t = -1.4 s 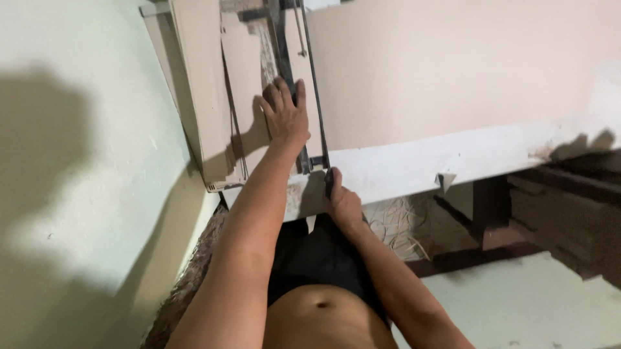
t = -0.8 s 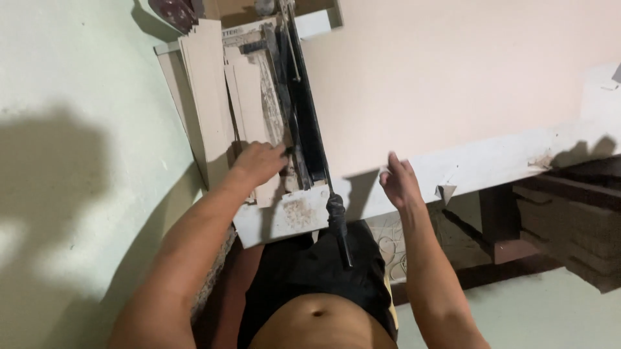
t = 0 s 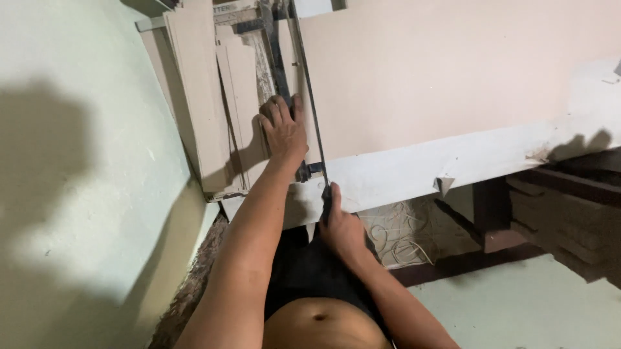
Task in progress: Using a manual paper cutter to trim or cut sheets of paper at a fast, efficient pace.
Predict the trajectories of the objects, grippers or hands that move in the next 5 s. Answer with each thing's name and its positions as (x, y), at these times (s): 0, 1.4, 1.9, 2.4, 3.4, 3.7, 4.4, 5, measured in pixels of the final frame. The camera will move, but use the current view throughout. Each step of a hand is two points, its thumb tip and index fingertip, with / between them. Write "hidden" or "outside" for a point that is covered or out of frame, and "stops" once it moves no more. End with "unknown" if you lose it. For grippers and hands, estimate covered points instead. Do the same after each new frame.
large beige paper sheet: (437, 76) (444, 89) (418, 76) (415, 72) (425, 89) (407, 78) (421, 75) (411, 95)
narrow beige paper strip: (301, 85) (244, 89) hidden hidden hidden hidden hidden hidden
narrow beige paper strip: hidden hidden hidden hidden (250, 107) (242, 96) hidden hidden
narrow beige paper strip: hidden hidden hidden hidden hidden hidden (302, 85) (260, 116)
left hand: (302, 145)/(294, 96) (291, 125)/(285, 96) (299, 133)/(293, 95) (293, 136)/(292, 88) (270, 154)/(283, 144) (308, 142)/(295, 95) (309, 141)/(302, 98) (270, 174)/(267, 180)
right hand: (323, 215)/(337, 181) (400, 166)/(405, 172) (360, 154)/(360, 161) (337, 186)/(349, 166) (377, 154)/(381, 161) (358, 147)/(357, 152) (324, 219)/(340, 184) (375, 160)/(380, 165)

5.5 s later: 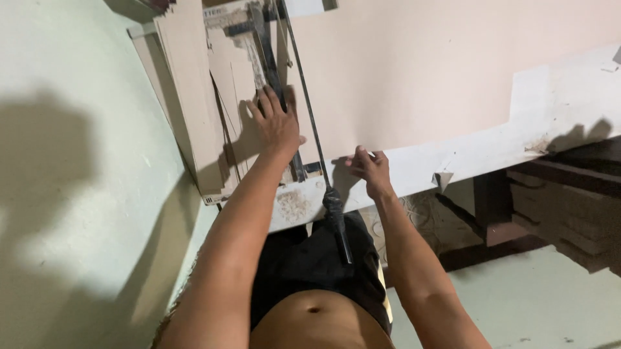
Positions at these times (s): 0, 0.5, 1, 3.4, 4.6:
black paper cutter blade arm: (316, 141) (314, 127) (320, 144) stops
narrow beige paper strip: hidden (296, 82) (286, 104) (243, 122) hidden
left hand: (305, 139)/(291, 100) (298, 140)/(289, 89) (288, 164)/(291, 162) (280, 203)/(278, 194) (302, 147)/(298, 116)
right hand: (357, 148)/(356, 153) (326, 205)/(335, 176) (375, 151)/(389, 151) unknown

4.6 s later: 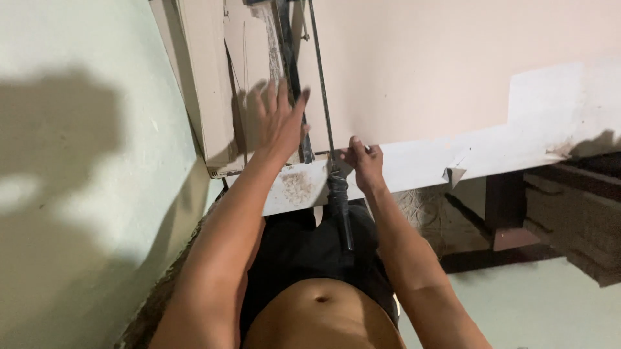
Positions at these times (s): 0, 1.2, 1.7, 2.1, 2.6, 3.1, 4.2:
black paper cutter blade arm: (328, 131) (328, 131) (328, 131) (328, 131) (328, 131) (328, 131) (323, 105)
large beige paper sheet: (406, 73) (412, 56) (400, 70) (394, 65) (408, 61) (399, 79) (393, 63)
narrow beige paper strip: hidden (308, 72) (253, 75) (251, 72) hidden hidden hidden
narrow beige paper strip: hidden hidden hidden hidden (314, 66) (258, 82) (254, 77)
left hand: (308, 125)/(306, 93) (320, 117)/(307, 117) (293, 133)/(302, 106) (312, 125)/(302, 74) (318, 122)/(318, 85) (282, 141)/(293, 125) (298, 124)/(304, 72)
right hand: (353, 139)/(353, 142) (347, 176)/(363, 161) (366, 138)/(368, 143) (346, 159)/(355, 151) (328, 208)/(348, 173) (376, 143)/(379, 152) (330, 192)/(339, 164)

